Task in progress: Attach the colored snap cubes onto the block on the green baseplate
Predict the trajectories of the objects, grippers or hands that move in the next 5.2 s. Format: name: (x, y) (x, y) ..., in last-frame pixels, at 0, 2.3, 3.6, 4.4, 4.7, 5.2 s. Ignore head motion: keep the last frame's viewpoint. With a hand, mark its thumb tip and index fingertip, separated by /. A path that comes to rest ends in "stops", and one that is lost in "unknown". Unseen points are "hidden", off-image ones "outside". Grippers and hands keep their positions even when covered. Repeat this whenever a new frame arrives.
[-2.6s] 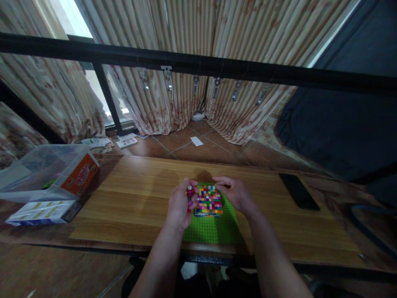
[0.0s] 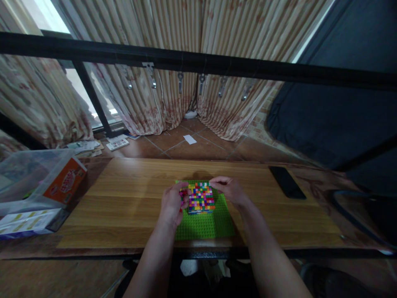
handful of colored snap cubes: (184, 196) (169, 190) (165, 191) (169, 189) stops
left hand: (185, 182)/(188, 184) (166, 179)/(166, 175) (163, 180)/(164, 176) (165, 178)/(167, 175) (165, 177)/(170, 173) (163, 178)/(166, 174)
right hand: (209, 184)/(209, 184) (186, 185)/(183, 183) (196, 185)/(191, 186) (196, 175)/(194, 174) (177, 189)/(174, 189) (181, 191)/(178, 194)

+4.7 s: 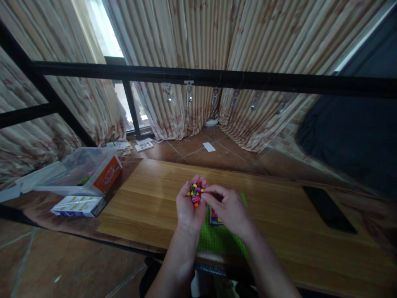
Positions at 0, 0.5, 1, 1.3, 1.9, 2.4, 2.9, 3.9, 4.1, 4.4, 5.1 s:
left hand: (191, 182)/(197, 178) (189, 182)/(193, 179) (185, 182)/(188, 179) (184, 182)/(188, 179) (184, 183)/(187, 179) (185, 181)/(192, 177) (188, 181)/(196, 174) (187, 187)/(190, 184) (186, 187)/(190, 184) (185, 187)/(189, 185) (193, 185)/(202, 181)
right hand: (203, 196)/(200, 194) (207, 198)/(203, 200) (218, 190)/(214, 192) (217, 192)/(212, 195) (216, 194)/(212, 197) (217, 191)/(214, 186) (207, 192)/(203, 191) (214, 191)/(208, 195) (214, 192)/(209, 197) (214, 192)/(209, 198) (215, 187)/(208, 183)

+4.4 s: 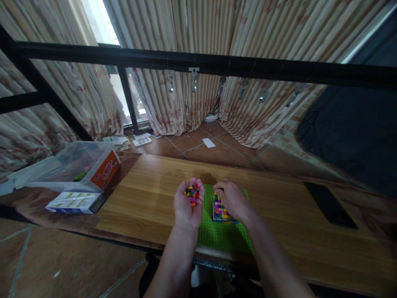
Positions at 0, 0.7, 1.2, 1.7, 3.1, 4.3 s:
handful of colored snap cubes: (193, 195) (201, 193) (207, 195) (199, 196) (207, 203) (201, 191)
left hand: (187, 183)/(192, 181) (196, 180)/(205, 176) (203, 180)/(213, 176) (196, 185)/(202, 183) (209, 192)/(211, 192) (195, 178)/(202, 176)
right hand: (217, 188)/(212, 194) (220, 183)/(212, 179) (217, 186)/(212, 187) (232, 187)/(228, 188) (217, 193)/(214, 191) (215, 195)/(210, 192)

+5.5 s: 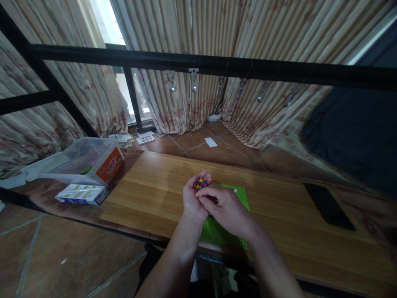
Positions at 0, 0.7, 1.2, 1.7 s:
handful of colored snap cubes: hidden hidden (196, 192) (205, 198)
right hand: (202, 198)/(194, 201) (200, 200)/(194, 205) (225, 186)/(221, 188) (219, 188)/(216, 190)

